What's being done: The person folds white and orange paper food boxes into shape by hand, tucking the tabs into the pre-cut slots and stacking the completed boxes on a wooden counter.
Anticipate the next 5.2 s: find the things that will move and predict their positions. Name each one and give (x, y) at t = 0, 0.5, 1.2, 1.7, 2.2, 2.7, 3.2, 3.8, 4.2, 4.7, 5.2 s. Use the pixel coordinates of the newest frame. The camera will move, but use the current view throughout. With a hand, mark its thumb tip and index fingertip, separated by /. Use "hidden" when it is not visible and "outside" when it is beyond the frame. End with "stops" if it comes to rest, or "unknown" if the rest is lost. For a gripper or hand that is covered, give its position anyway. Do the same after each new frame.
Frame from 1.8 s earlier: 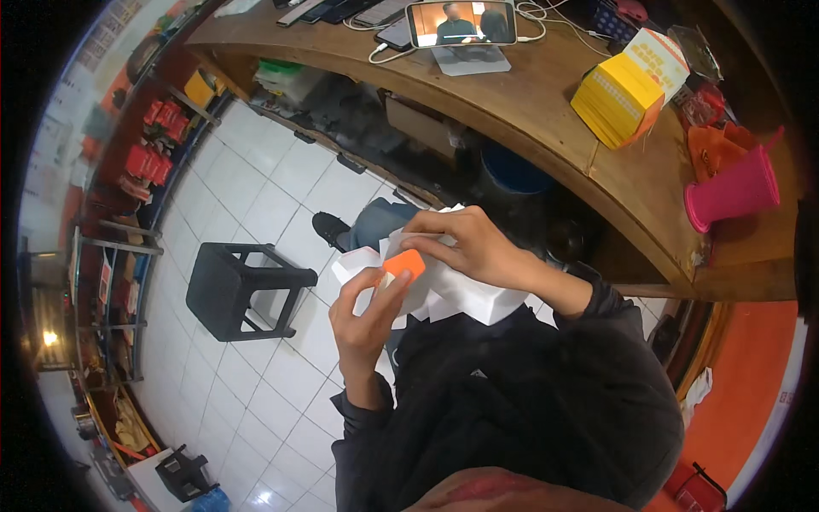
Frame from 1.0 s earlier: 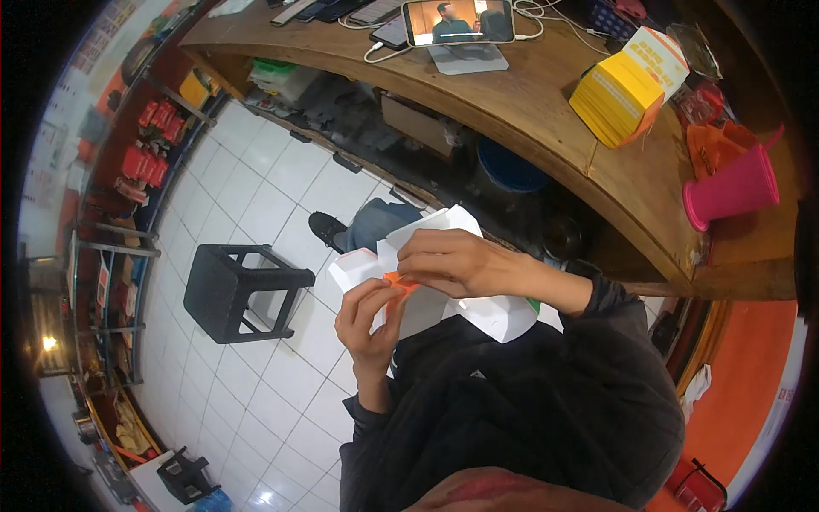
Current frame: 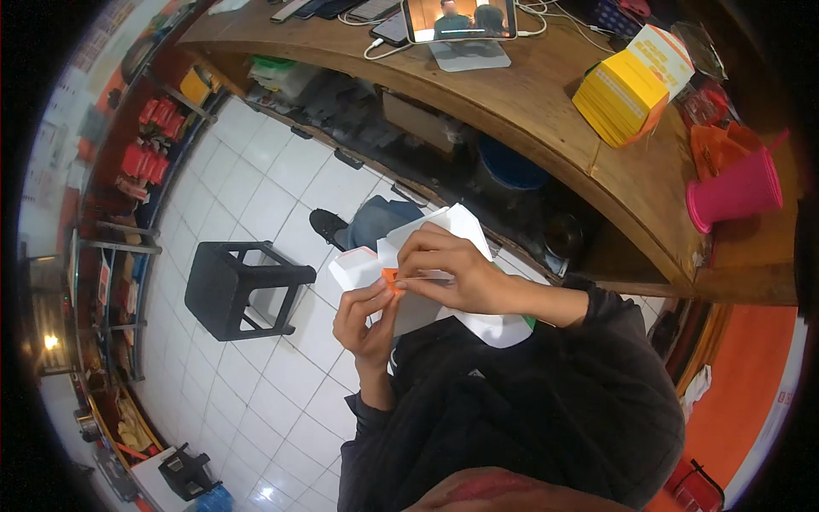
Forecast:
printed paper food box: (443, 305) (434, 304) (431, 292) (431, 296) (438, 297) (437, 305) (433, 297) (405, 243) (409, 228) (404, 241) (400, 242)
left hand: (401, 291)/(386, 292) (381, 278)/(374, 273) (384, 269)/(380, 263) (396, 283)/(392, 269) (396, 287)/(385, 280) (395, 288)/(384, 283) (399, 281)/(387, 280) (345, 258)/(340, 252) (402, 285)/(388, 276) (355, 290)/(364, 290) (337, 302)/(344, 295)
right hand: (408, 292)/(407, 278) (399, 287)/(395, 268) (408, 270)/(408, 254) (407, 266)/(408, 256) (403, 284)/(403, 274) (407, 287)/(402, 277) (429, 298)/(410, 281) (420, 292)/(409, 289) (424, 260)/(415, 247) (392, 299)/(383, 293) (378, 308)/(370, 297)

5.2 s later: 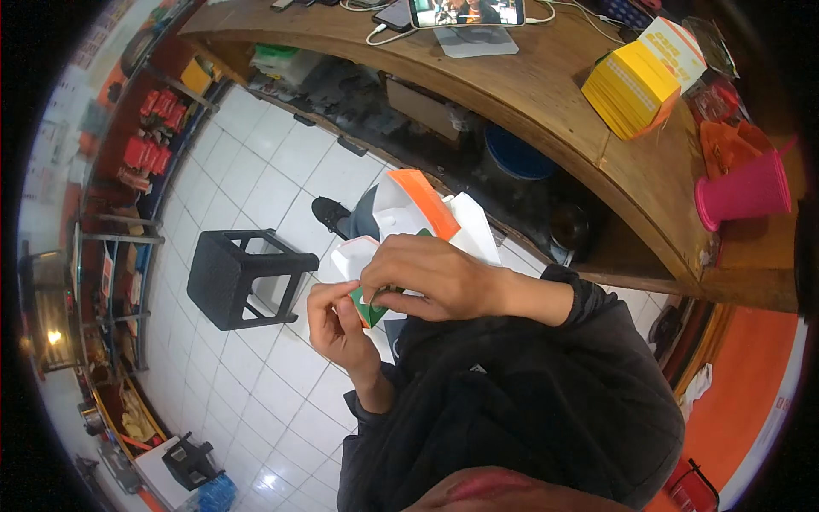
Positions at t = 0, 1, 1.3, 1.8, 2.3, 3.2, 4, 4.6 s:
printed paper food box: (404, 233) (387, 272) (402, 318) (381, 311) (338, 282) (663, 62) (655, 62) (655, 62)
stack of flat white box blanks: (471, 230) (471, 230) (471, 230) (471, 230) (471, 230) (471, 230) (422, 262) (400, 239)
left hand: (338, 293)/(345, 286) (299, 330)/(298, 263) (292, 374)/(298, 285) (284, 302)/(239, 298) (325, 283)/(314, 262) (649, 76)/(606, 29) (503, 254)/(508, 223) (351, 277)/(325, 261)
right hand: (380, 301)/(372, 289) (372, 330)/(353, 322) (356, 263)/(355, 267) (379, 279)/(387, 277) (398, 221)/(388, 189) (693, 65)/(693, 27) (694, 131)/(698, 106) (469, 213)/(476, 196)

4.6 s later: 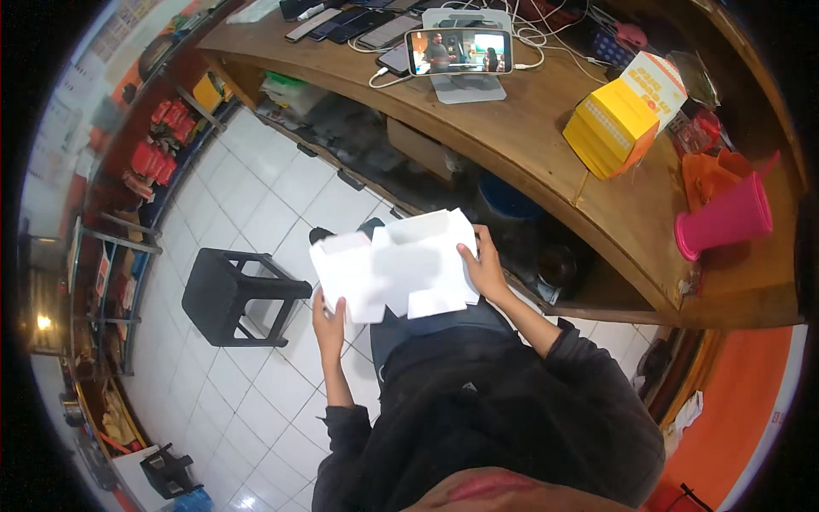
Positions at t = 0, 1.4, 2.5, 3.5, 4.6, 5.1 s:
printed paper food box: hidden (402, 275) (383, 288) (310, 237) (303, 292) (305, 327)
stack of flat white box blanks: (394, 269) (407, 274) (421, 239) (452, 246) stops
left hand: (345, 302)/(322, 285) (482, 307)/(463, 264) (440, 326)/(445, 308) (309, 284)/(294, 259) (313, 296)/(307, 274) (294, 297)/(283, 275)
right hand: (460, 249)/(467, 233) (490, 268)/(481, 260) (438, 230)/(422, 259) (354, 285)/(337, 270) (349, 282)/(344, 269) (359, 285)/(347, 276)

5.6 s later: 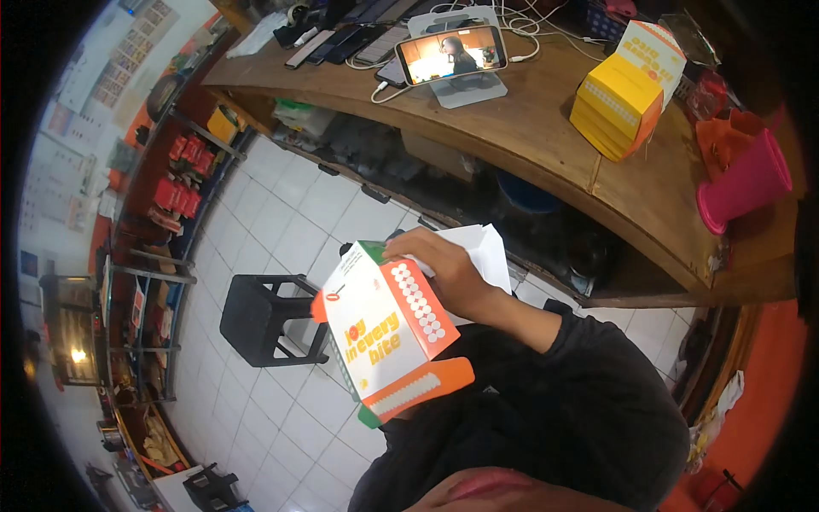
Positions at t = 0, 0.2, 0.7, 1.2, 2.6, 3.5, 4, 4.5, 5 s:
printed paper food box: (381, 326) (405, 326) (408, 220) (396, 254) (431, 276) (384, 267) (334, 266) (354, 291) (369, 339)
left hand: (313, 314)/(295, 294) (322, 303)/(297, 282) (386, 292)/(357, 259) (360, 308)/(365, 291) (455, 296)/(458, 290) (413, 313)/(392, 303) (371, 317)/(343, 307) (316, 345)/(329, 321) (358, 342)/(319, 314)
right hand: (395, 281)/(392, 257) (401, 270)/(398, 249) (378, 297)/(374, 264) (376, 326)/(374, 316) (466, 294)/(466, 280) (407, 311)/(413, 302) (379, 320)/(372, 305) (372, 337)/(354, 322) (366, 334)/(352, 324)

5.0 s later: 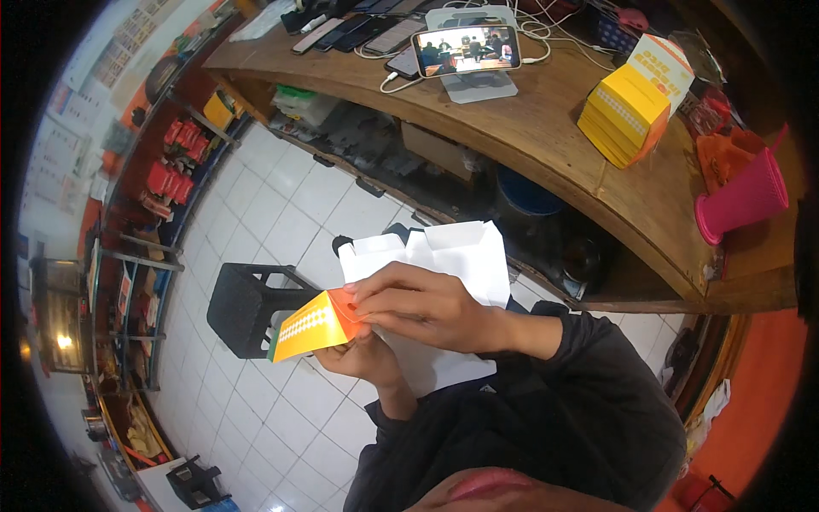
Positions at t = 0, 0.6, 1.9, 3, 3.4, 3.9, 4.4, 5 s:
printed paper food box: (377, 330) (379, 330) (394, 254) (431, 307) (415, 316) (426, 300) (440, 314) (456, 323)
left hand: (367, 333)/(323, 303) (370, 324)/(334, 301) (337, 325)/(350, 346) (386, 329)/(389, 325) (362, 278)/(342, 251) (376, 299)/(381, 287) (396, 301)/(397, 295) (413, 316)/(410, 307)
right hand: (375, 325)/(361, 313) (388, 328)/(370, 320) (402, 316)/(395, 304) (401, 317)/(397, 301) (456, 352)/(450, 332) (410, 274)/(397, 247) (420, 304)/(419, 289) (450, 314)/(431, 306)

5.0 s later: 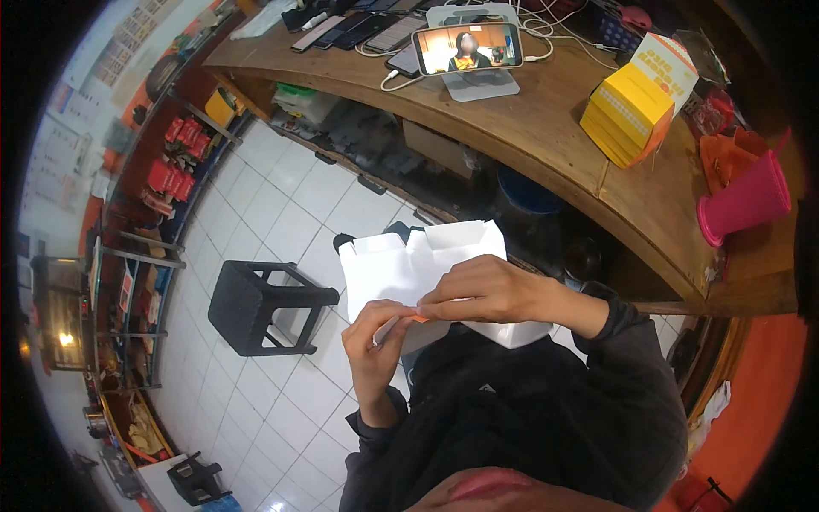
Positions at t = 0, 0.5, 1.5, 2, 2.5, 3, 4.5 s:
printed paper food box: (454, 325) (456, 316) (424, 310) (428, 307) (426, 317) (422, 281) (410, 287)
left hand: (412, 317)/(408, 308) (413, 303)/(405, 290) (393, 294)/(396, 286) (407, 304)/(409, 290) (403, 301)/(392, 294) (347, 282)/(347, 286) (370, 319)/(367, 312)
right hand: (449, 316)/(429, 308) (433, 286)/(434, 288) (410, 285)/(404, 275) (410, 276)/(403, 268) (412, 294)/(401, 285) (423, 347)/(402, 339) (400, 327)/(391, 316)

